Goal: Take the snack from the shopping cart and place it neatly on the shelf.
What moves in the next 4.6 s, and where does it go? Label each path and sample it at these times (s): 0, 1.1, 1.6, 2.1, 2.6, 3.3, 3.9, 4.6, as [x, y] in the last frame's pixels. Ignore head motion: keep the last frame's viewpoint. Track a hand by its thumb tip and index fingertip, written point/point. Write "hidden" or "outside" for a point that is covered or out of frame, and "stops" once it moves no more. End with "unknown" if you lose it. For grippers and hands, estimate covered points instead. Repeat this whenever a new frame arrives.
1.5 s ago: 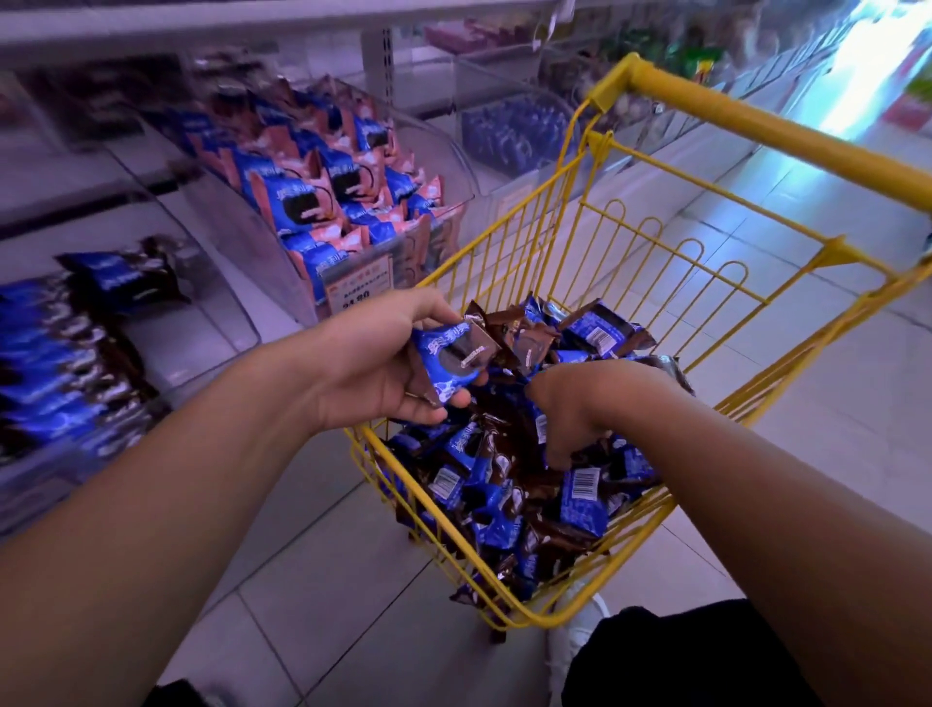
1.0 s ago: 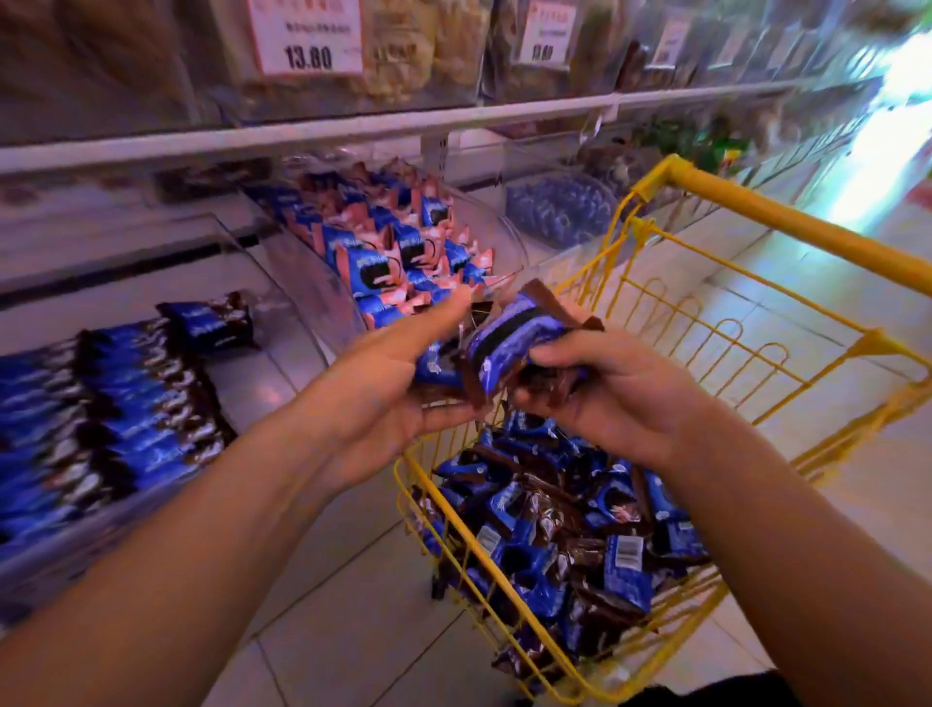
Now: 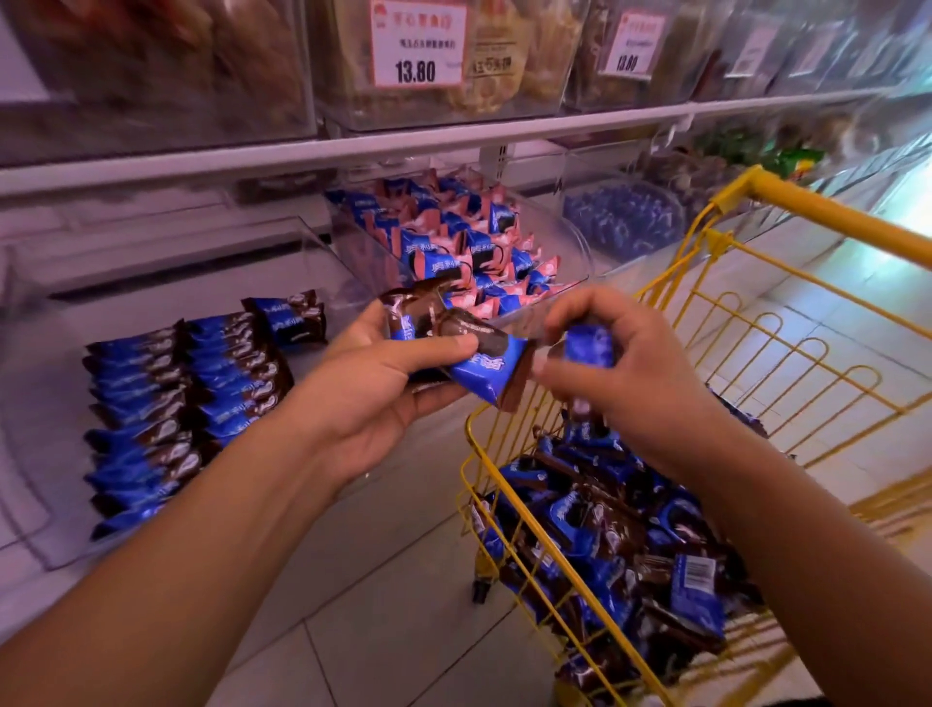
bunch of blue-brown snack packets: [473, 350] [510, 325] [522, 344] [535, 383] [445, 408] [301, 336] [303, 336] [307, 344]
left hand: [473, 354]/[452, 304] [523, 320]/[491, 280] [527, 357]/[510, 310] [559, 399]/[566, 341] [418, 466]/[410, 348] [236, 422]/[209, 361] [235, 433]/[217, 374] [620, 472]/[594, 422]
right hand: [531, 371]/[537, 336] [590, 315]/[562, 290] [607, 382]/[607, 297] [574, 387]/[537, 331] [452, 478]/[397, 323] [325, 364]/[305, 309] [315, 369]/[275, 291] [649, 479]/[641, 372]

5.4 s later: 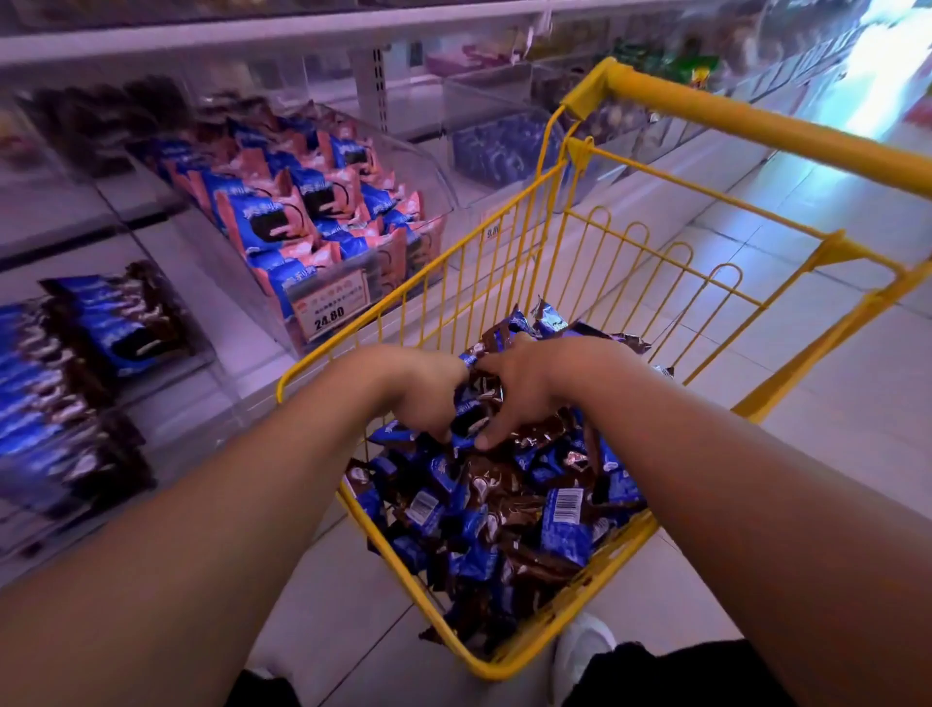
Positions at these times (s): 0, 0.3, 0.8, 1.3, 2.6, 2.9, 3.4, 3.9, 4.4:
bunch of blue-brown snack packets: hidden hidden [506, 403] [475, 279] [297, 312] [207, 321] [63, 339] [147, 366] [130, 356]
left hand: [451, 437]/[467, 401] [432, 467]/[448, 418] [438, 471]/[433, 437] [399, 270]/[383, 255] [182, 193]/[300, 288] [219, 285]/[208, 261] outside [28, 455]/[76, 409] [253, 308]/[218, 328]
right hand: [479, 447]/[477, 363] [486, 448]/[492, 399] [510, 428]/[499, 376] [514, 334]/[486, 274] [335, 389]/[317, 272] [178, 429]/[189, 268] [119, 367]/[80, 309] [174, 382]/[106, 312] [379, 306]/[416, 296]

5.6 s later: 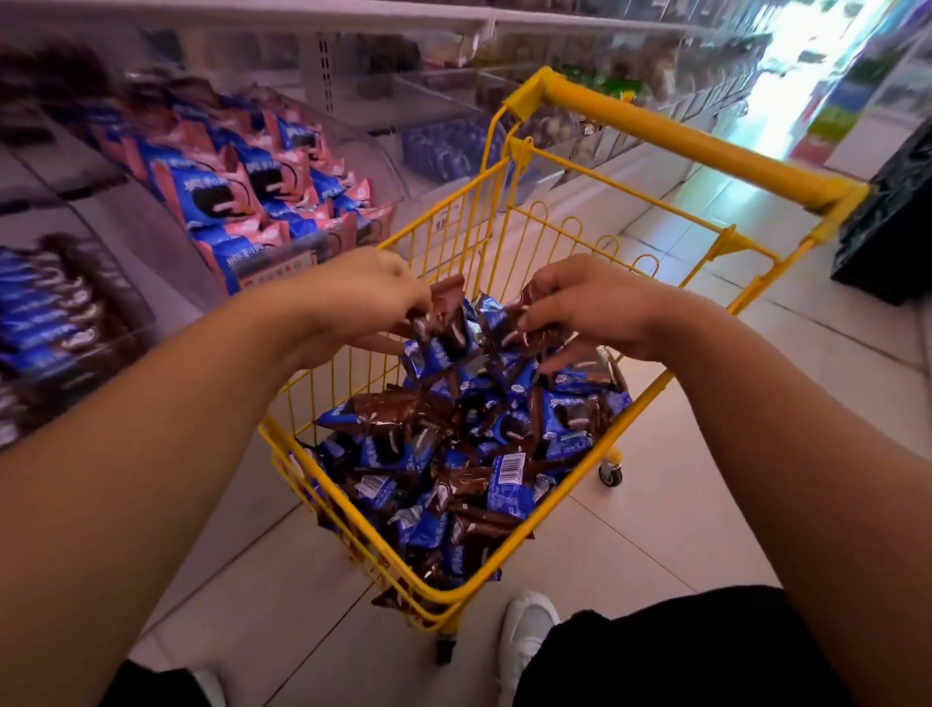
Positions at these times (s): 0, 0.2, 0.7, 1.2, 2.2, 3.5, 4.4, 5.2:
bunch of blue-brown snack packets: [441, 313] [425, 298] [412, 331] [421, 352] [231, 282] [23, 326] outside [31, 357]
left hand: [430, 303]/[431, 305] [398, 274]/[430, 272] [470, 311]/[455, 322] [444, 384]/[437, 318] [223, 300]/[290, 298] outside/[104, 299] outside outside
right hand: [520, 324]/[530, 324] [527, 293]/[520, 294] [516, 347]/[538, 336] [519, 350]/[516, 322] [357, 282]/[346, 274] [72, 323]/[68, 286] outside [72, 382]/[50, 346]

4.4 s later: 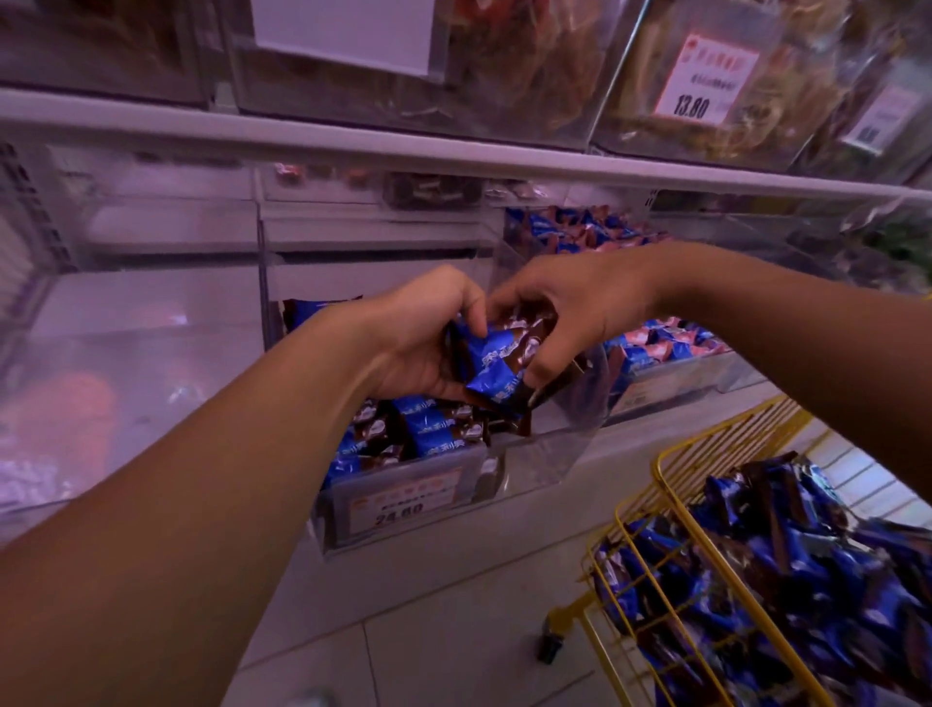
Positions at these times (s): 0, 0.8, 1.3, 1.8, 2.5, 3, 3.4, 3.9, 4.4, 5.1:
bunch of blue-brown snack packets: [507, 357] [508, 407] [514, 421] [526, 424] [523, 423] [542, 466] stops
left hand: [480, 340]/[510, 346] [454, 406]/[462, 375] [497, 394]/[486, 393] [498, 392]/[494, 398] [489, 427]/[506, 385] [496, 394]/[481, 400] [429, 481]/[434, 481] [780, 431]/[725, 427] [716, 608]/[708, 545] [791, 602]/[774, 559]
right hand: [524, 387]/[482, 350] [532, 439]/[505, 398] [546, 411]/[543, 420] [554, 420]/[553, 435] [539, 434]/[540, 416] [498, 396]/[547, 411] [546, 445]/[538, 445] [807, 507]/[796, 427] [839, 637]/[782, 484] [926, 686]/[813, 569]

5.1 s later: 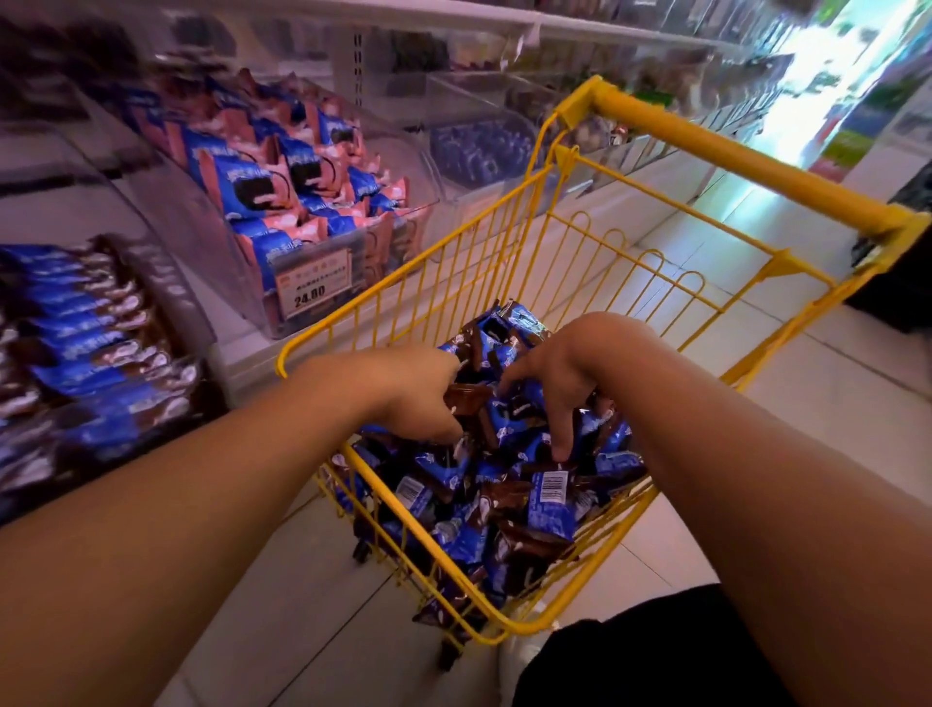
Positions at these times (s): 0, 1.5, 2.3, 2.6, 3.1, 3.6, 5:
bunch of blue-brown snack packets: [469, 399] [334, 322] [203, 296] [154, 275] outside hidden outside
left hand: [462, 433]/[448, 401] [349, 224]/[379, 310] [111, 290]/[238, 290] [91, 224]/[198, 255] outside outside outside
right hand: [564, 454]/[507, 395] [478, 412]/[487, 389] [316, 220]/[298, 205] [275, 227]/[242, 190] outside outside outside

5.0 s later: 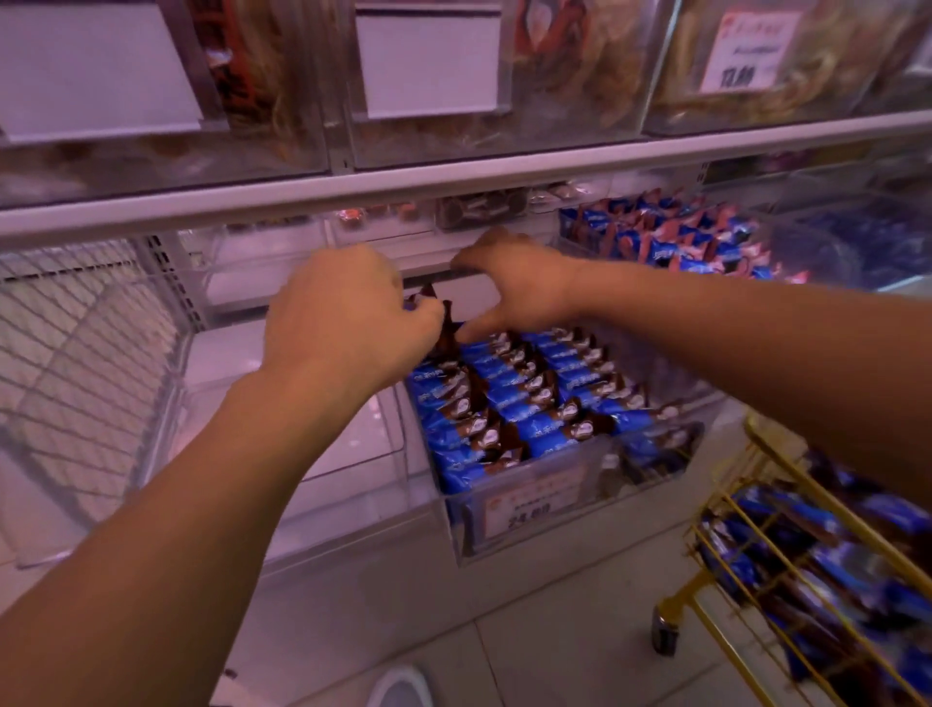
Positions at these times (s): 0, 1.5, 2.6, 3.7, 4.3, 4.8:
bunch of blue-brown snack packets: [433, 321] hidden [413, 323] stops
bunch of blue-brown snack packets: hidden outside [893, 338] [847, 316] [824, 314] [821, 350]
left hand: [429, 292]/[376, 320] [816, 548]/[831, 504] [836, 404]/[833, 289] [849, 361]/[794, 329] [841, 362]/[783, 300] [886, 404]/[818, 323]
right hand: [458, 337]/[450, 261] outside outside/[931, 328] [898, 319]/[901, 272] [927, 322]/[852, 280] [880, 371]/[863, 297]

